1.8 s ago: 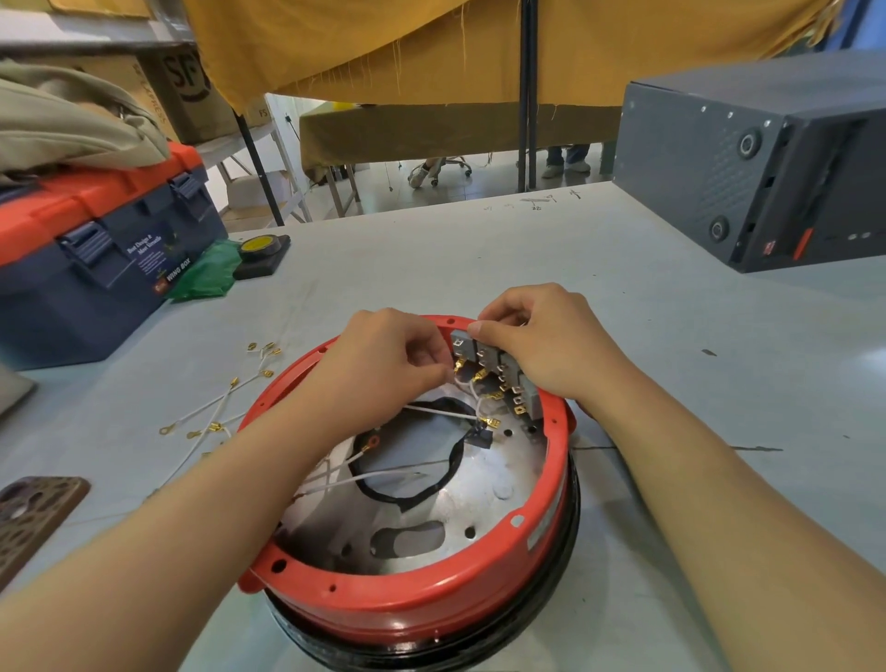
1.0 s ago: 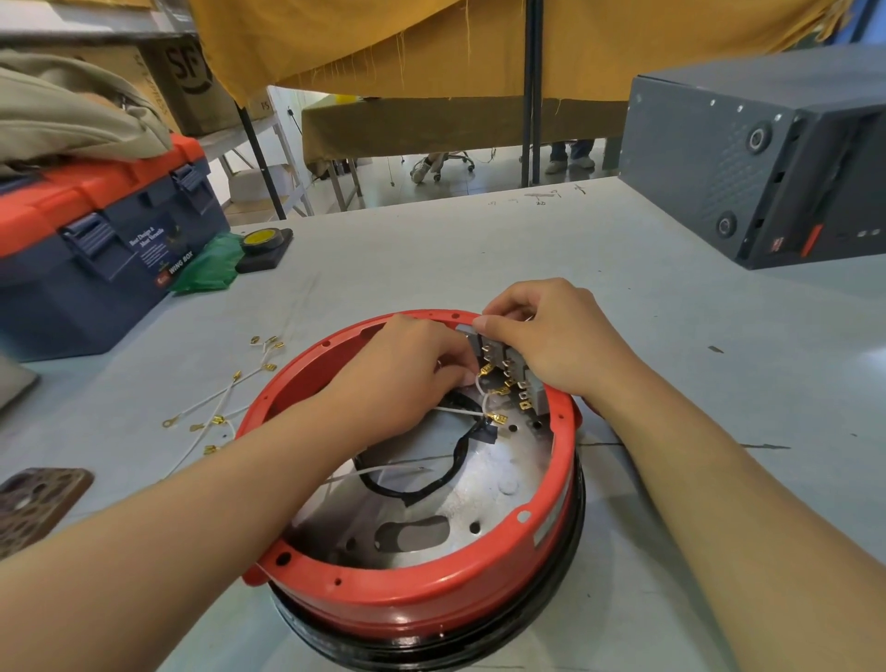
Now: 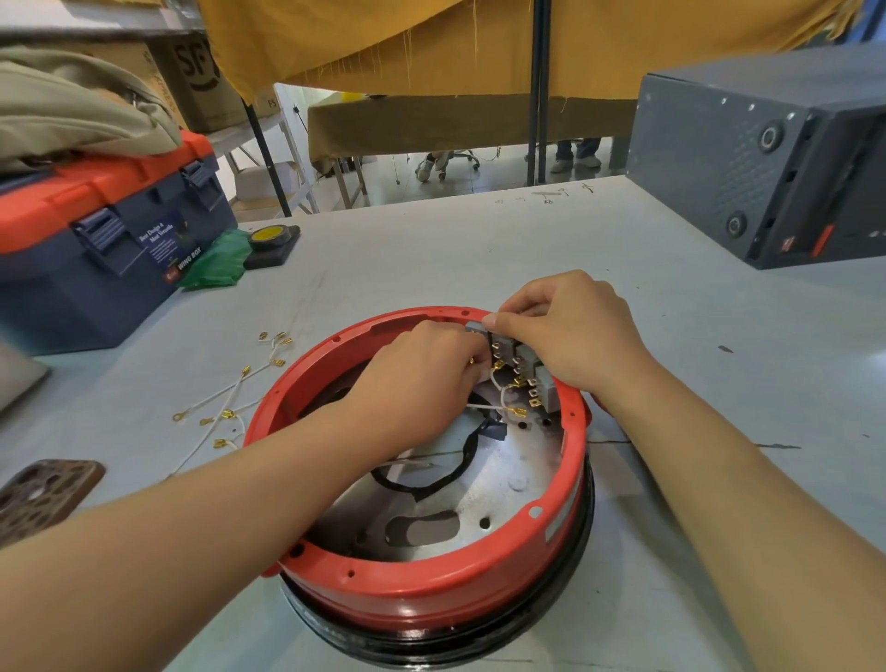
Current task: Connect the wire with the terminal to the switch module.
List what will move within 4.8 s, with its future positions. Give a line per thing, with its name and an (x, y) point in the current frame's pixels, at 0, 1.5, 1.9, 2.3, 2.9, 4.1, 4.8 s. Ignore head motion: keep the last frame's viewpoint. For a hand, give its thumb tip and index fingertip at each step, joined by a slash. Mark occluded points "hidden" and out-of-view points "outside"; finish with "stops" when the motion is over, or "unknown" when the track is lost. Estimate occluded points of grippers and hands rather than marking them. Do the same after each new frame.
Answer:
left hand: (484, 359)/(483, 371) (504, 382)/(499, 387) (498, 380)/(493, 391) (506, 380)/(493, 391) (493, 374)/(502, 385) (491, 372)/(499, 385) (490, 367)/(500, 381)
right hand: (476, 311)/(493, 316) (495, 326)/(488, 320) (494, 327)/(488, 321) (495, 328)/(487, 321) (497, 323)/(502, 322) (501, 318)/(509, 333) (501, 321)/(509, 332)

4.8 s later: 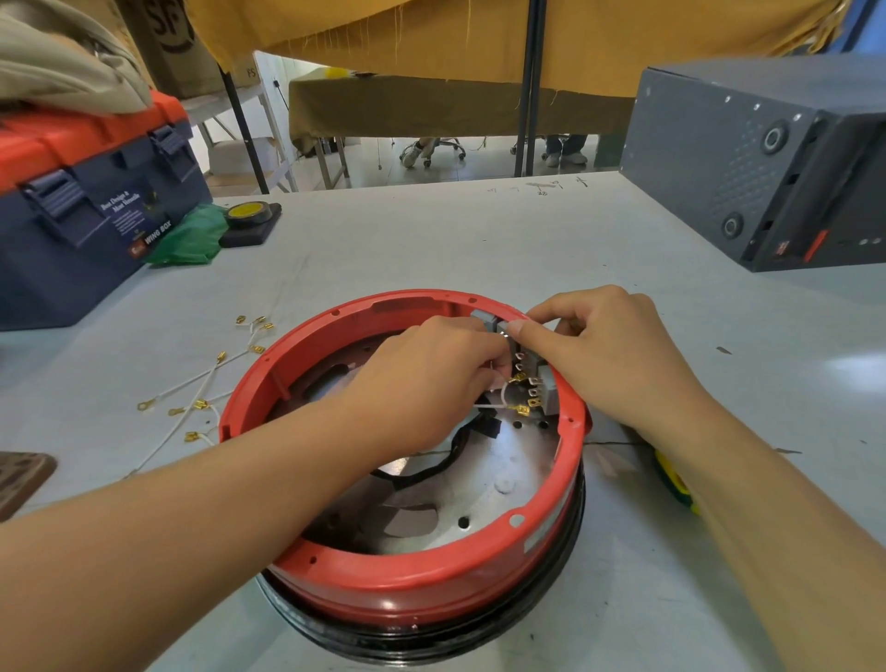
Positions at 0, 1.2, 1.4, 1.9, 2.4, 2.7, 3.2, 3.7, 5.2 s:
white wire with brass terminals: (505, 389) (524, 398) (526, 398) (525, 399) (526, 399) (528, 400) (529, 401) (529, 401) (517, 403)
left hand: (492, 361)/(502, 377) (532, 412)/(521, 413) (528, 412)/(519, 413) (521, 404)/(518, 408) (512, 397)/(517, 409) (516, 396)/(520, 411) (515, 394)/(511, 405) (515, 392)/(507, 406) (510, 391)/(519, 399)
right hand: (506, 313)/(512, 326) (507, 321)/(523, 338) stops

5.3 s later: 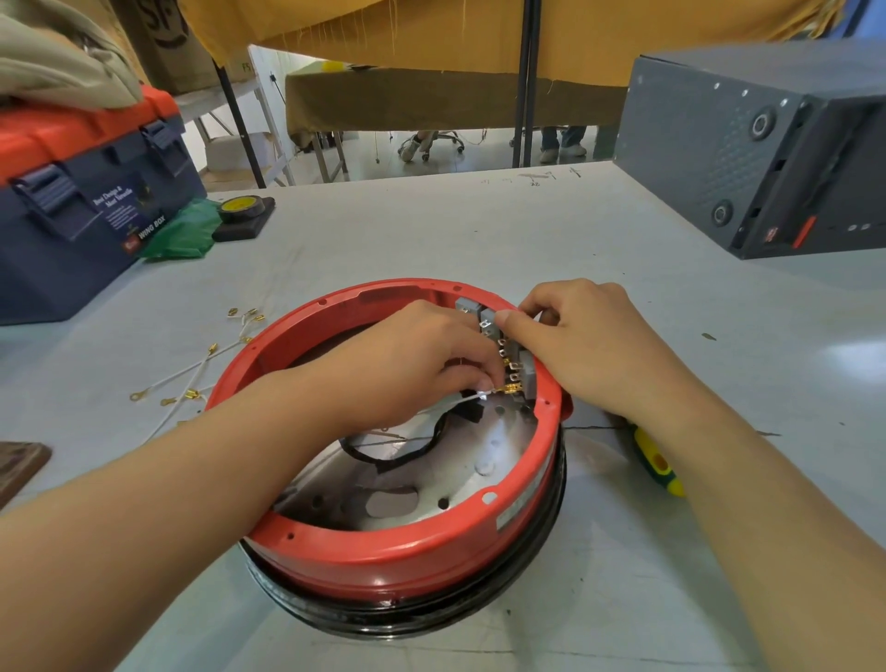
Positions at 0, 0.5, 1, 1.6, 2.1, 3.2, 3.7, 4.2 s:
white wire with brass terminals: (498, 388) (500, 389) (502, 388) (503, 387) (504, 387) (514, 386) (514, 383) (482, 361)
left hand: (492, 376)/(503, 385) (493, 376)/(500, 383) (497, 377)/(498, 384) (498, 373)/(496, 382) (498, 370)/(496, 379) (506, 384)/(503, 390) (509, 379)/(500, 386) (399, 313)/(414, 312)
right hand: (492, 299)/(509, 324) (493, 299)/(511, 326) (494, 297)/(513, 324) (495, 298)/(512, 324) (495, 301)/(511, 325) (493, 305)/(509, 326) (491, 303)/(508, 326) (499, 306)/(490, 328)

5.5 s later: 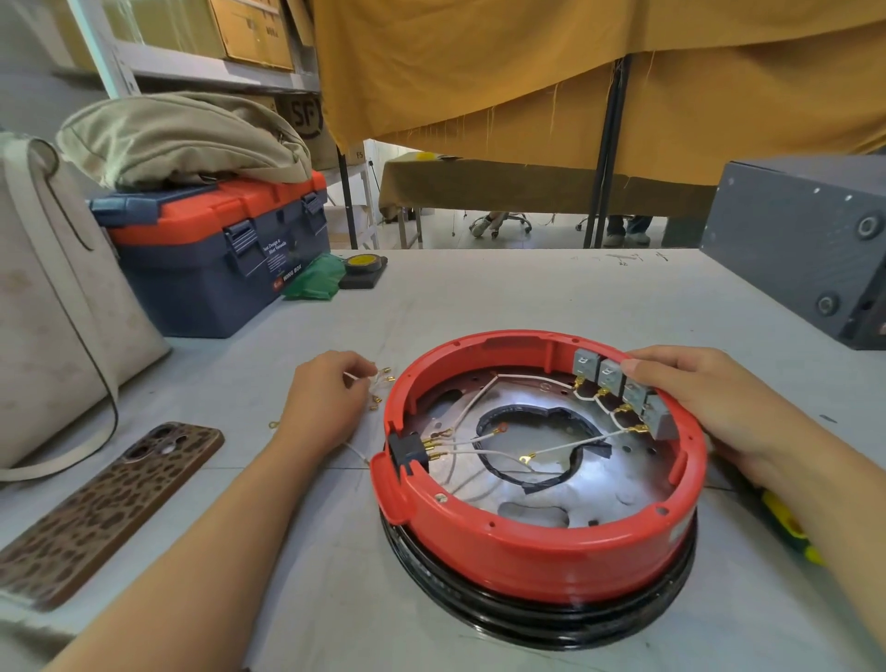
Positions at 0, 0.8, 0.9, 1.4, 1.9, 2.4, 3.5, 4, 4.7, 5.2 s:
round red appliance housing with black base: (540, 474) (543, 475) (543, 475) (545, 475) (542, 476) (533, 476) (506, 485) (505, 485) (512, 473) (510, 472)
white wire with brass terminals: (363, 378) (337, 349) (333, 352) (331, 336) (367, 348) (366, 342) (547, 429) (554, 449) (561, 437) (562, 431)
left hand: (361, 374)/(374, 371) (353, 319)/(358, 318) (349, 320)/(355, 314) (329, 309)/(325, 296) (375, 329)/(347, 279) (378, 317)/(374, 276) (552, 393)/(557, 379) (565, 396)/(570, 395) (578, 395)/(584, 405) (579, 392)/(591, 402)
right hand: (619, 364)/(602, 371) (619, 365)/(601, 372) (619, 365)/(602, 373) (619, 363)/(602, 372) (619, 365)/(600, 371) (616, 364)/(600, 370) (602, 365)/(603, 344) (587, 373)/(572, 345) (599, 364)/(585, 359) (599, 363)/(584, 359)

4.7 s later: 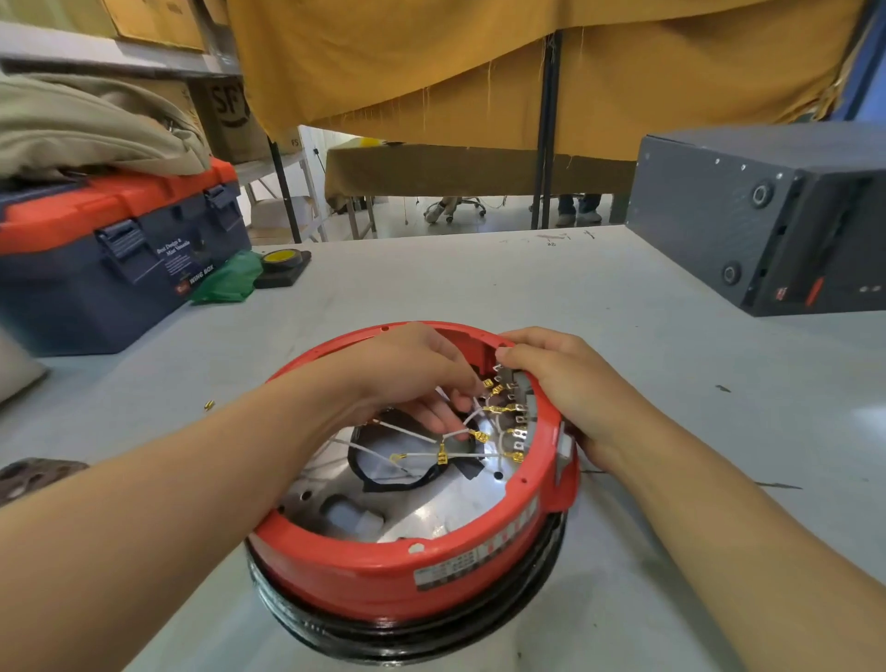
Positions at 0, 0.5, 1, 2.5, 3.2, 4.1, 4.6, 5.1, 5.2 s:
left hand: (474, 388)/(480, 398) (476, 385)/(484, 395) (484, 382)/(486, 395) (486, 382)/(492, 394) (499, 394)/(492, 397) (510, 402)/(502, 403) stops
right hand: (494, 354)/(479, 350) (494, 353)/(479, 350) (494, 353)/(479, 357) (502, 341)/(498, 347) stops

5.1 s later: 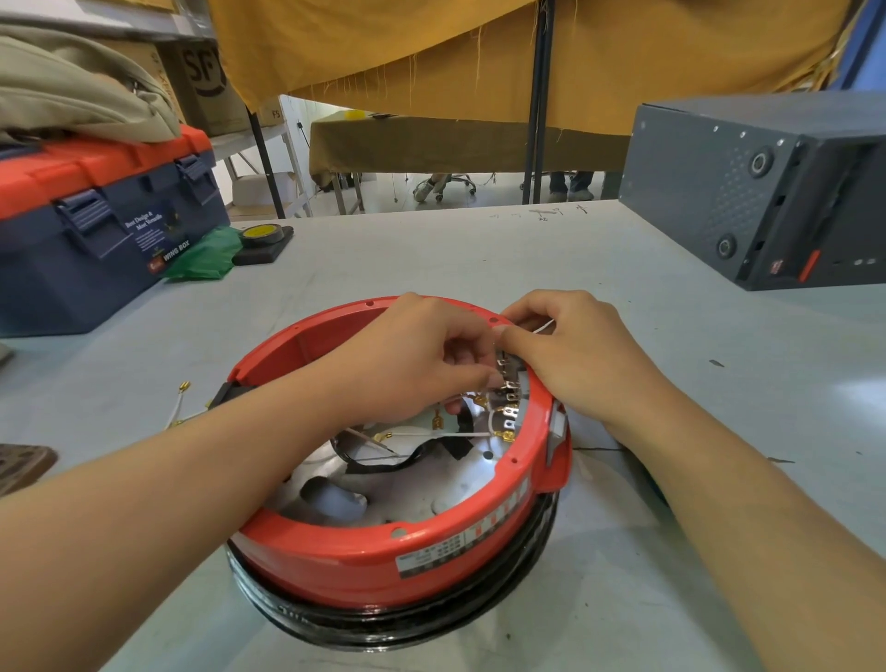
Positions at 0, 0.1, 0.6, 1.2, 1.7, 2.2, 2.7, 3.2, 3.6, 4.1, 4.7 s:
left hand: (501, 374)/(490, 378) (500, 373)/(492, 377) (495, 373)/(487, 380) (487, 366)/(498, 380) (475, 369)/(493, 377) (480, 361)/(487, 376) stops
right hand: (493, 321)/(486, 325) (492, 320)/(486, 325) (494, 321)/(487, 325) (493, 316)/(487, 320) (493, 316)/(501, 326) (492, 312)/(500, 304) stops

